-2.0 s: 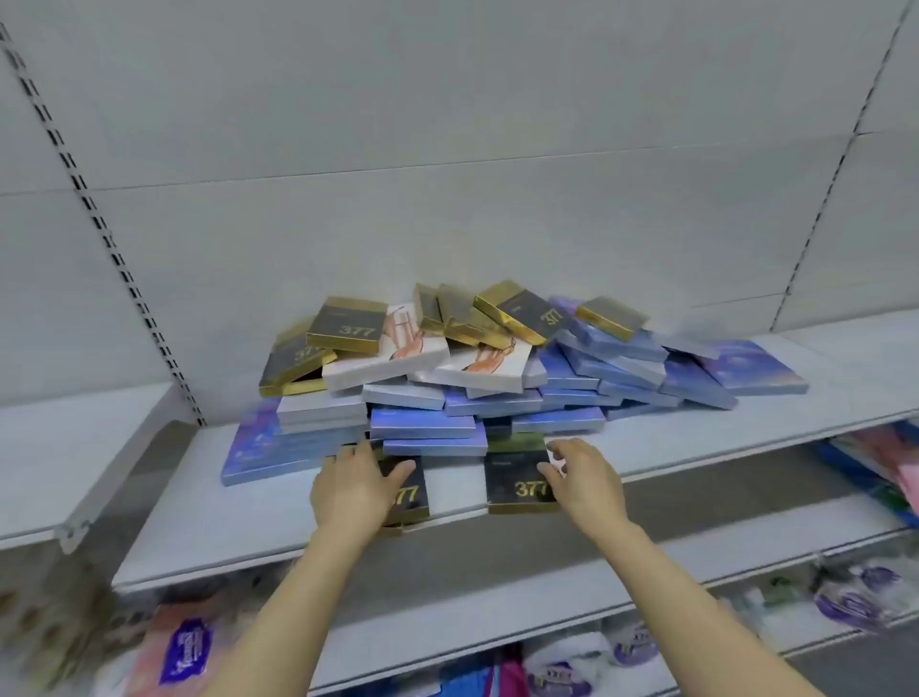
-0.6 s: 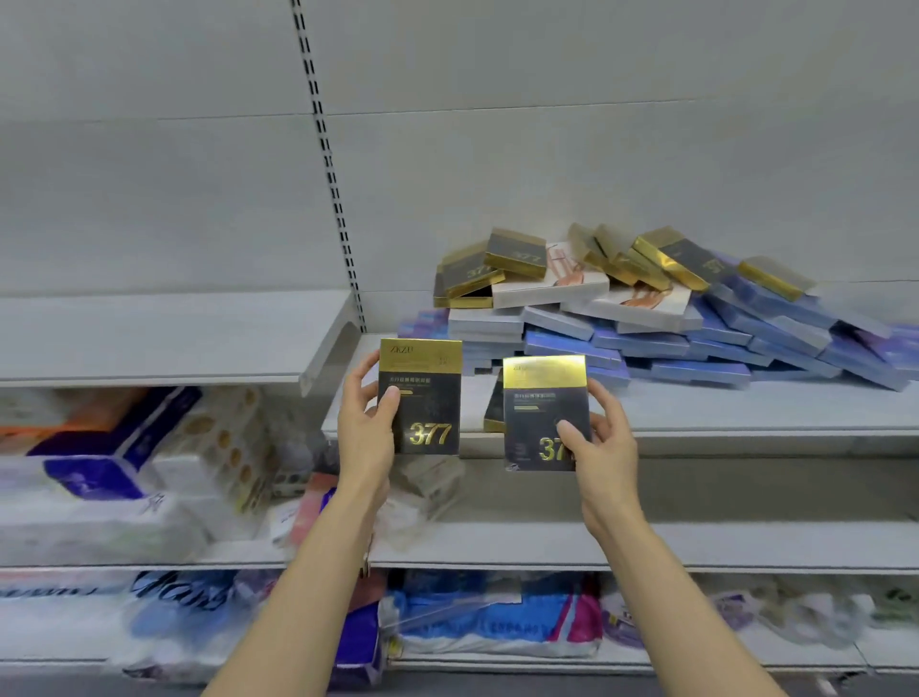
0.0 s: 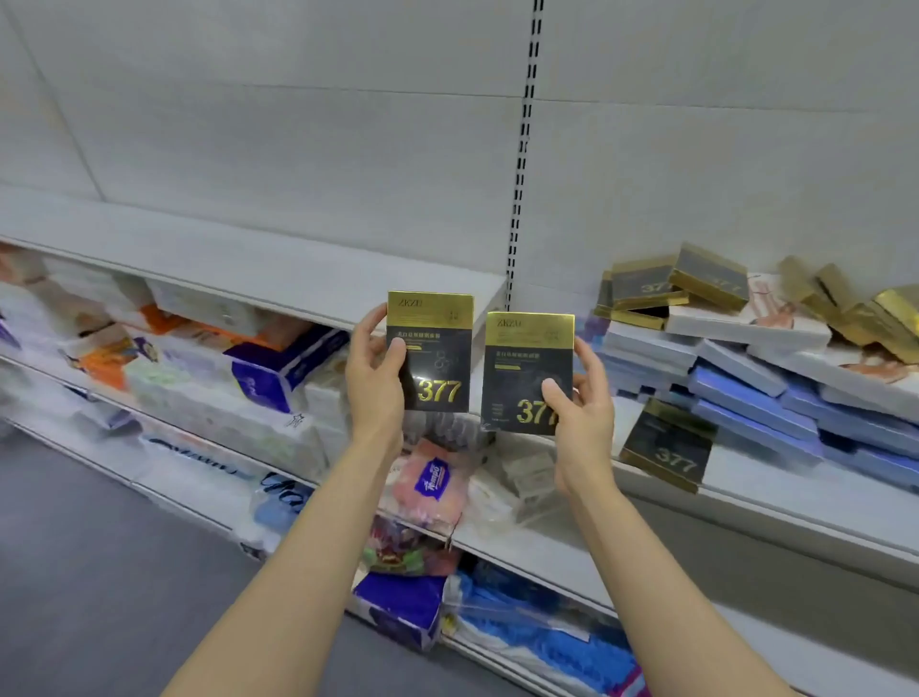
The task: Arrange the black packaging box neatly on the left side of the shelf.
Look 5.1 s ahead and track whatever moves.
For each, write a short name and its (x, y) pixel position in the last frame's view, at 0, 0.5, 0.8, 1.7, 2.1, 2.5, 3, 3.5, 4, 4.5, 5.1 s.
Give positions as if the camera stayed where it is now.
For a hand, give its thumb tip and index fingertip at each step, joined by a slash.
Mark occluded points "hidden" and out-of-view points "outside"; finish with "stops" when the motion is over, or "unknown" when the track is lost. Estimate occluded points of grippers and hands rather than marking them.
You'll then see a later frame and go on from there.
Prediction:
black and gold 377 box: (429, 352) (254, 320) (162, 305) (31, 247) (36, 225) (89, 198) (136, 191) (139, 181) (134, 179) (122, 177) hidden
black and gold 377 box: (528, 372) (342, 323) (238, 305) (90, 239) (85, 224) (105, 193) (127, 185) (135, 187) (133, 186) (122, 183) hidden
left hand: (399, 343)/(393, 307) (224, 314)/(212, 280) (127, 297)/(119, 271) (1, 241)/outside (14, 219)/(7, 198) (73, 196)/(79, 184) (136, 191)/(140, 178) (141, 183)/(151, 177) (142, 191)/(153, 178) (140, 195)/(147, 175) (199, 272)/(212, 255)
right hand: (548, 382)/(573, 337) (370, 331)/(391, 292) (269, 315)/(290, 278) (118, 244)/(134, 218) (112, 233)/(129, 209) (133, 204)/(146, 180) (154, 198)/(165, 182) (158, 196)/(172, 183) (157, 195)/(166, 184) (158, 213)/(168, 196) (179, 288)/(198, 276)

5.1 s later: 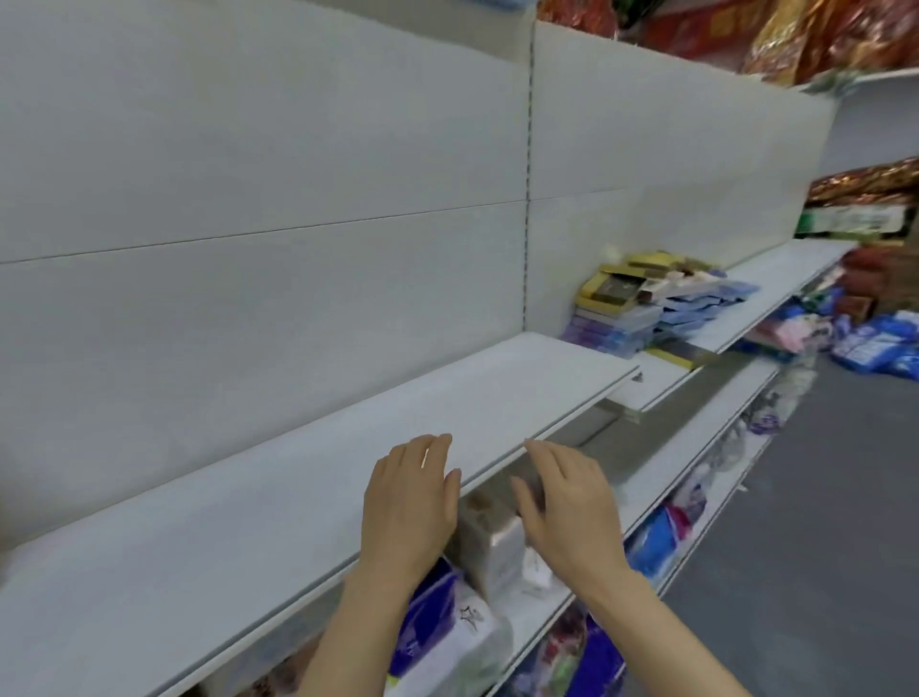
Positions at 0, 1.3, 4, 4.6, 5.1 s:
black and gold 377 box: (672, 356) (672, 356) (676, 337) (691, 349) (719, 445)
black and gold 377 box: hidden (747, 241) (733, 251) (715, 308) (721, 386)
left hand: (449, 476)/(445, 444) (688, 333)/(675, 326) (671, 325)/(652, 314) (697, 349)/(676, 341) (735, 455)/(721, 447)
right hand: (518, 481)/(526, 447) (741, 352)/(743, 334) (735, 261)/(731, 259) (714, 320)/(707, 311) (710, 398)/(695, 383)

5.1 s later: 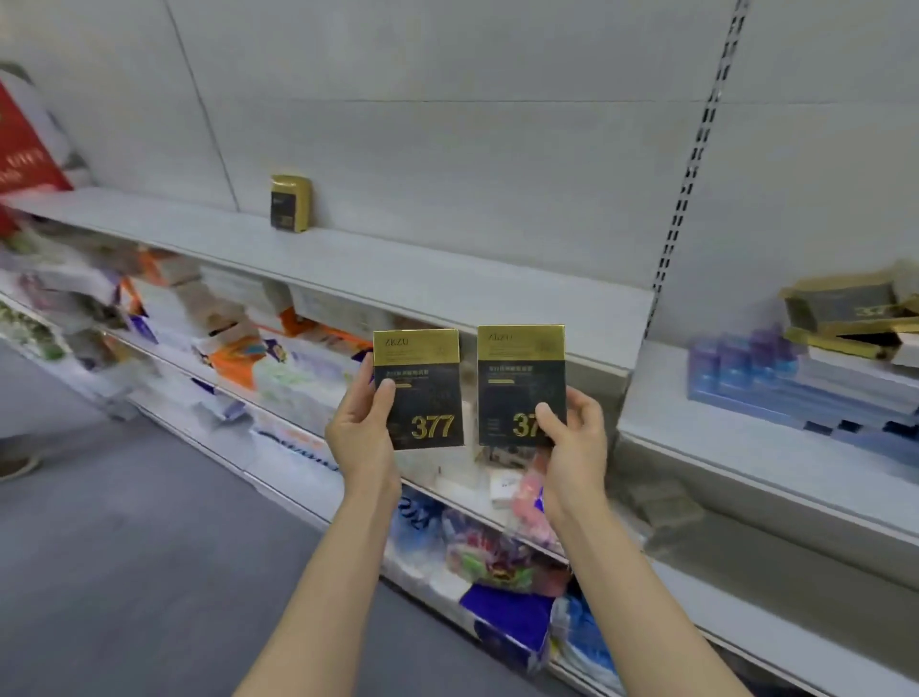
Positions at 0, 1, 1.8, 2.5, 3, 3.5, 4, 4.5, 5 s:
black and gold 377 box: (418, 388) (210, 308) (222, 235) (266, 206) (270, 203) hidden hidden hidden hidden
black and gold 377 box: (521, 385) (281, 290) (250, 227) (257, 214) (269, 209) (266, 206) (266, 206) hidden hidden
left hand: (388, 384)/(369, 356) (189, 315)/(176, 298) (209, 235)/(212, 226) (264, 205)/(268, 197) (268, 208)/(278, 200) (269, 210)/(264, 194) (286, 253)/(296, 241) (364, 350)/(375, 331) (566, 367)/(584, 358)
right hand: (541, 407)/(557, 389) (304, 306)/(314, 294) (265, 244)/(280, 237) (272, 228)/(282, 221) (279, 219)/(292, 208) (281, 213)/(305, 201) (291, 265)/(312, 260) (351, 367)/(389, 381) (566, 432)/(608, 442)

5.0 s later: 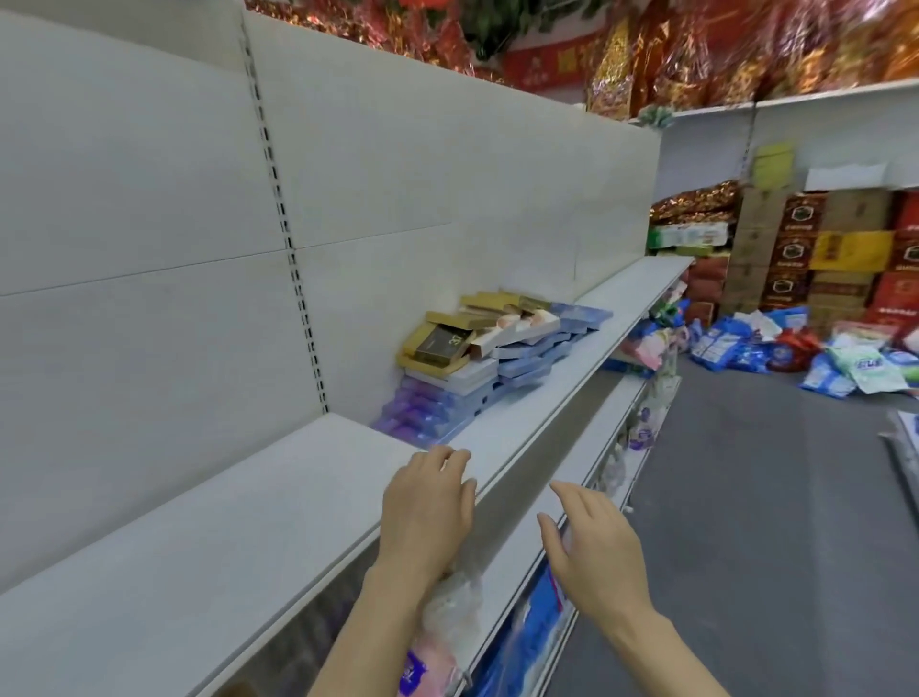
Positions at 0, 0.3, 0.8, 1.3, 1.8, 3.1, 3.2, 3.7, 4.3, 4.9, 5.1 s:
black and gold 377 box: (459, 319) (459, 319) (466, 320) (449, 312) (452, 307) (499, 304) (497, 304) (487, 300) (460, 305) (371, 379) (296, 444)
black and gold 377 box: (488, 302) (488, 302) (488, 302) (488, 302) (509, 309) (521, 319) (525, 316) (501, 302) (520, 283) (455, 351) (405, 400)
left hand: (465, 489)/(466, 469) (477, 381)/(471, 368) (466, 305)/(458, 318) (458, 310)/(453, 313) (463, 304)/(457, 308) (507, 301)/(507, 300) (506, 301)/(505, 301) (495, 297)/(502, 297) (475, 312)/(467, 307) (379, 393)/(369, 385) (301, 468)/(286, 457)
right hand: (545, 515)/(552, 491) (549, 435)/(557, 410) (555, 367)/(558, 349) (539, 313)/(533, 307) (541, 308)/(531, 304) (540, 328)/(532, 305) (544, 321)/(536, 303) (528, 305)/(513, 289) (533, 289)/(531, 273) (484, 356)/(481, 325) (442, 404)/(432, 369)

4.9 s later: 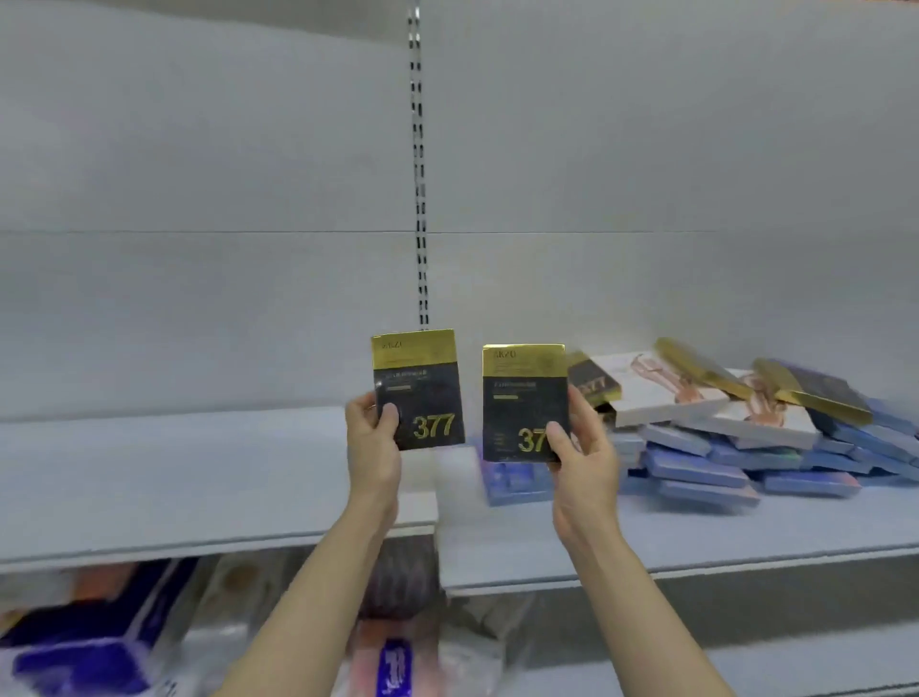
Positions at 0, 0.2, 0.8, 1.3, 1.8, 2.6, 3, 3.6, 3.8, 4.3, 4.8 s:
black and gold 377 box: (418, 389) (276, 420) outside outside outside outside outside hidden hidden hidden hidden
black and gold 377 box: (526, 402) (385, 433) outside outside outside outside outside outside stops
left hand: (388, 407)/(385, 394) (240, 441)/(237, 424) outside outside outside outside outside outside outside (129, 580)/(147, 555) (423, 494)/(435, 479)
right hand: (551, 427)/(568, 385) (416, 458)/(430, 411) (21, 515)/(47, 460) outside outside outside outside outside outside (112, 670)/(174, 638) (473, 613)/(507, 595)

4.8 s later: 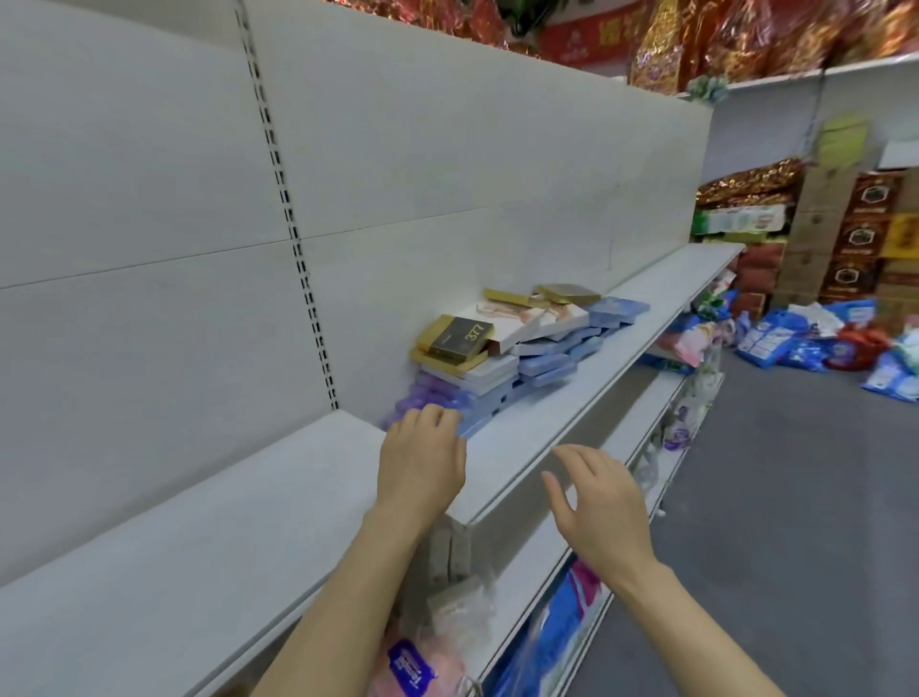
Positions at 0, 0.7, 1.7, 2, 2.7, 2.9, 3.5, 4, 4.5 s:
black and gold 377 box: (455, 339) (463, 333) (456, 333) (455, 331) (457, 314) (459, 316) (365, 404) (190, 543) outside
black and gold 377 box: (567, 293) (567, 293) (568, 293) (574, 292) (584, 269) (564, 275) (464, 375) (321, 476) outside
left hand: (456, 438)/(454, 425) (473, 315)/(421, 343) (466, 331)/(456, 343) (490, 317)/(431, 342) (454, 315)/(427, 298) (449, 318)/(426, 295) (342, 412)/(309, 376) (136, 569)/(71, 529) outside
right hand: (550, 472)/(556, 453) (600, 367)/(599, 351) (560, 290)/(553, 276) (569, 297)/(552, 288) (581, 254)/(583, 254) (567, 257)/(568, 257) (475, 346)/(479, 342) (334, 436)/(350, 418) (33, 643)/(80, 597)

